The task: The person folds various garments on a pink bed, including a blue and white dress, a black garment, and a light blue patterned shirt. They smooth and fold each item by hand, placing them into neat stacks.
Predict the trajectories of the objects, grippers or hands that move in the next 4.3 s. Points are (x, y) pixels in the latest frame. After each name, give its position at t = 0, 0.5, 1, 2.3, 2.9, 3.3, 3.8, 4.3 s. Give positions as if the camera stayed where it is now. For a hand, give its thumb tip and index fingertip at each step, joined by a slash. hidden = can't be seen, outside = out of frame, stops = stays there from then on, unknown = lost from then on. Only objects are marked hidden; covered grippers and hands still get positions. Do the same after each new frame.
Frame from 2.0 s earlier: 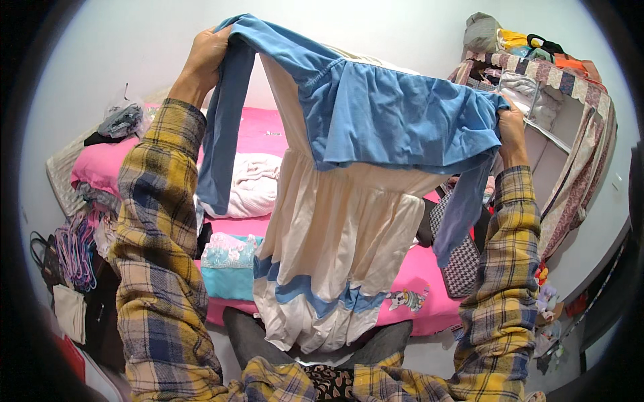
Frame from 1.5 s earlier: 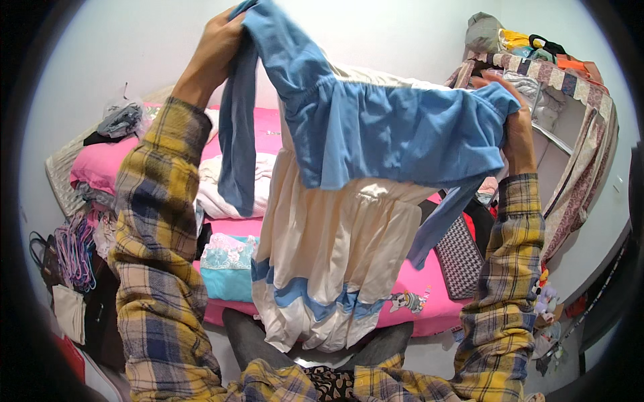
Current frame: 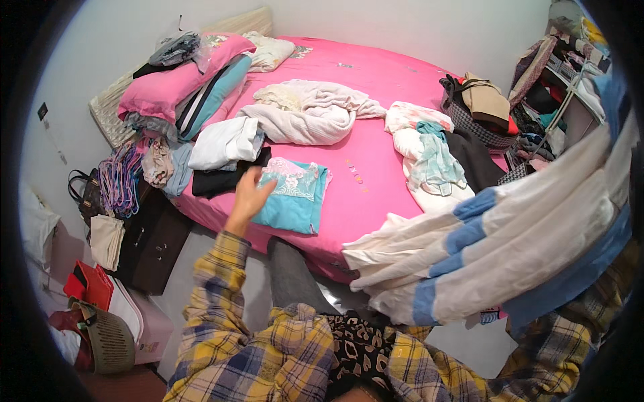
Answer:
blue and white dress: (533, 231) (509, 197) (475, 158) (432, 150) stops
folded turquoise lace-trimmed garment: (292, 194) (287, 196) (343, 160) stops
stack of folded white and black clothes: (227, 153) (227, 153) (227, 153) (229, 156) (226, 152) (217, 122) (417, 86) (550, 151)
left hand: (274, 182)/(261, 173) (269, 200)/(254, 192) (404, 201)/(393, 131) (215, 182)/(225, 184) (216, 180)/(222, 174) (202, 162)/(212, 153) (366, 128)/(381, 120) (509, 147)/(515, 153)

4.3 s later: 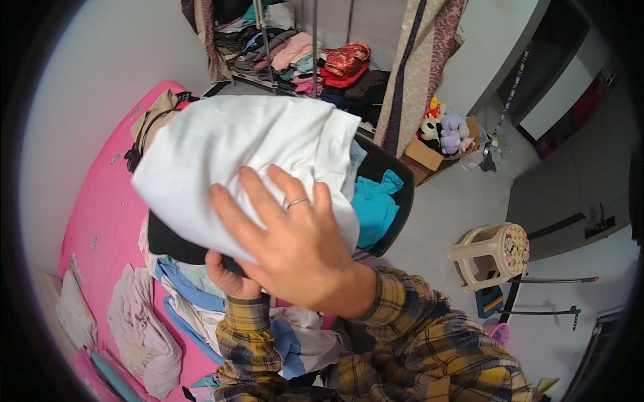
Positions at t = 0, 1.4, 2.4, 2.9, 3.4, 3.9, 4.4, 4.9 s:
stack of folded white and black clothes: (247, 176) (223, 184) (317, 154) (309, 151) (302, 176) (303, 173) (310, 170) (310, 170)
black skirt: (226, 209) (226, 209) (226, 209) (226, 209) (226, 209) (226, 209) (222, 212) (205, 231)
left hand: (213, 250)/(226, 217) (228, 222)/(244, 198) (320, 170)/(311, 161) (311, 171)/(299, 152) (315, 191)/(291, 163) (309, 176)/(292, 151) (223, 241)/(193, 238) (189, 272)/(208, 254)
right hand: (236, 248)/(224, 191) (203, 275)/(189, 243) (337, 153)/(337, 143) (293, 186)/(286, 166) (302, 160)/(302, 147) (310, 147)/(309, 136) (241, 239)/(230, 225) (215, 260)/(212, 257)

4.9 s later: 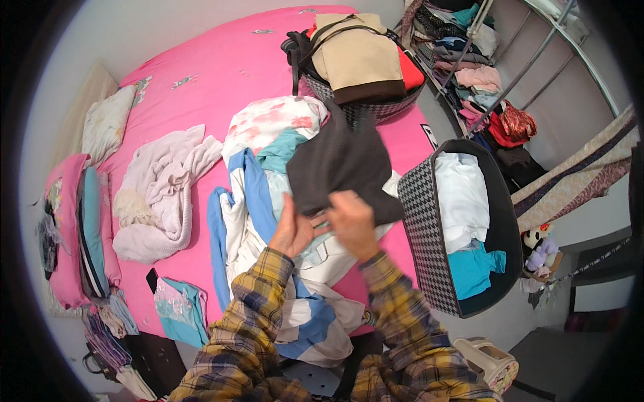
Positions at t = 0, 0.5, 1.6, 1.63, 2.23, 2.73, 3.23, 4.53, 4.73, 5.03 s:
black skirt: (342, 171) (323, 191) (268, 288) (268, 295) (279, 315) (283, 313) (280, 338) (246, 346) (253, 356) outside
left hand: (287, 193)/(321, 192) (280, 228)/(286, 204) (233, 328)/(214, 310) (231, 326)/(215, 309) (232, 278)/(227, 263) (261, 288)/(283, 267) (241, 357)/(238, 346) (110, 314)/(106, 302) (133, 345)/(124, 329) outside
right hand: (333, 209)/(334, 203) (285, 257)/(289, 257) (293, 291)/(277, 282) (295, 299)/(279, 293) (352, 343)/(338, 347) (341, 360)/(328, 367) (365, 334)/(359, 334) (383, 295)/(403, 256) (354, 324)/(380, 300) outside

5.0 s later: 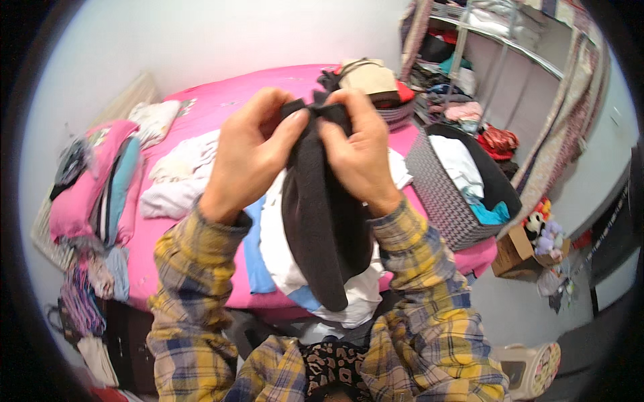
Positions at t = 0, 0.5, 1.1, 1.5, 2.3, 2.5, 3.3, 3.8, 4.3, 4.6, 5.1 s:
blue and white dress: (277, 246) (277, 246) (277, 246) (277, 246) (277, 246) (277, 246) (277, 246) (277, 246) (291, 228) (269, 229) (276, 239)
black skirt: (322, 206) (360, 233) (367, 241) (406, 165) (463, 154) (456, 158) (449, 174) (461, 165) stops
left hand: (301, 118)/(297, 110) (287, 120)/(282, 110) (273, 231)/(269, 163) (358, 113)/(353, 86) (437, 139)/(425, 134) (430, 143)/(423, 135) (445, 172)/(432, 164) (337, 217)/(340, 201) (308, 280)/(295, 260) (287, 271)/(276, 262) (262, 259)/(257, 256)
right hand: (330, 126)/(330, 108) (295, 171)/(308, 106) (316, 220)/(312, 154) (394, 229)/(400, 181) (484, 132)/(481, 128) (466, 147)/(472, 137) (447, 157)/(450, 151) (468, 149)/(468, 138) (352, 256)/(361, 237) (320, 314)/(315, 301) (325, 245)/(327, 240)

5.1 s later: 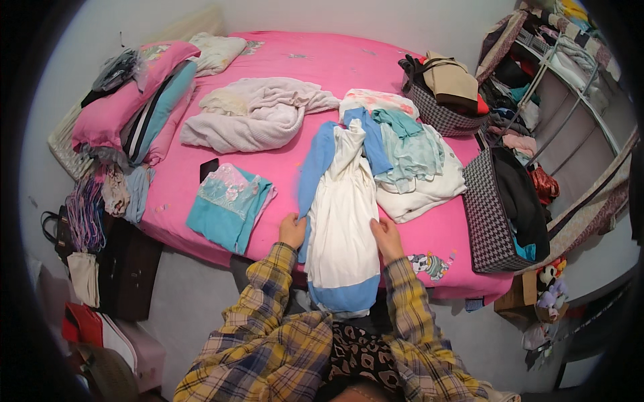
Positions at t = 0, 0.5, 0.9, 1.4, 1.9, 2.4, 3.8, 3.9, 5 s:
blue and white dress: (342, 206) (355, 227) (355, 222) (365, 229) (369, 228) (369, 230) (318, 241) (318, 244) (361, 124)
folded turquoise lace-trimmed garment: (229, 206) (229, 206) (229, 206) (239, 205) (244, 203) (180, 180) (176, 183) stops
left hand: (303, 219)/(297, 214) (216, 259)/(219, 253) (266, 243)/(265, 239) (221, 204)/(200, 198) (231, 207)/(227, 202) (182, 174)/(169, 165) (212, 239)/(213, 233) (195, 232)/(197, 224) outside
right hand: (373, 225)/(375, 221) (413, 276)/(403, 273) (422, 281)/(419, 280) (430, 281)/(426, 279) (426, 281)/(422, 280) (425, 285)/(425, 286) (355, 171)/(355, 163) (365, 159)/(364, 146) (454, 17)/(461, 14)

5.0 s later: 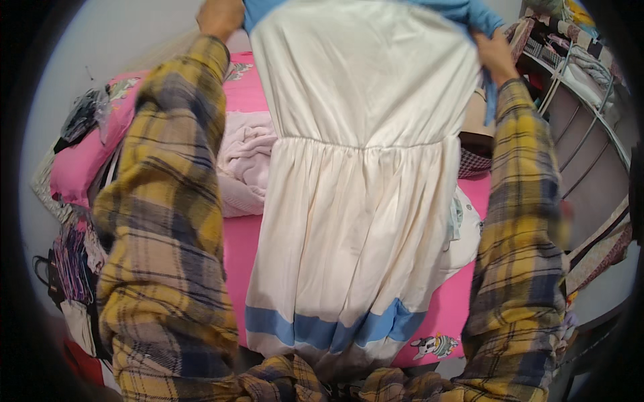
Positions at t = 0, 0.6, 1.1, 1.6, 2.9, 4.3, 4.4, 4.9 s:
blue and white dress: (357, 181) (342, 247) (337, 256) (335, 293) (317, 298) (334, 254) (332, 254) (331, 282)
left hand: outside (241, 319)/(240, 308) (284, 359)/(282, 352) (195, 350)/(199, 347) (245, 401)/(239, 386) (318, 296)/(306, 271) (319, 298)/(308, 274) (290, 360)/(290, 341)
right hand: (478, 31)/(485, 26) (421, 323)/(419, 320) (347, 382)/(348, 368) (453, 374)/(450, 365) outside (334, 294)/(343, 274) (333, 295)/(341, 274) (358, 364)/(356, 348)

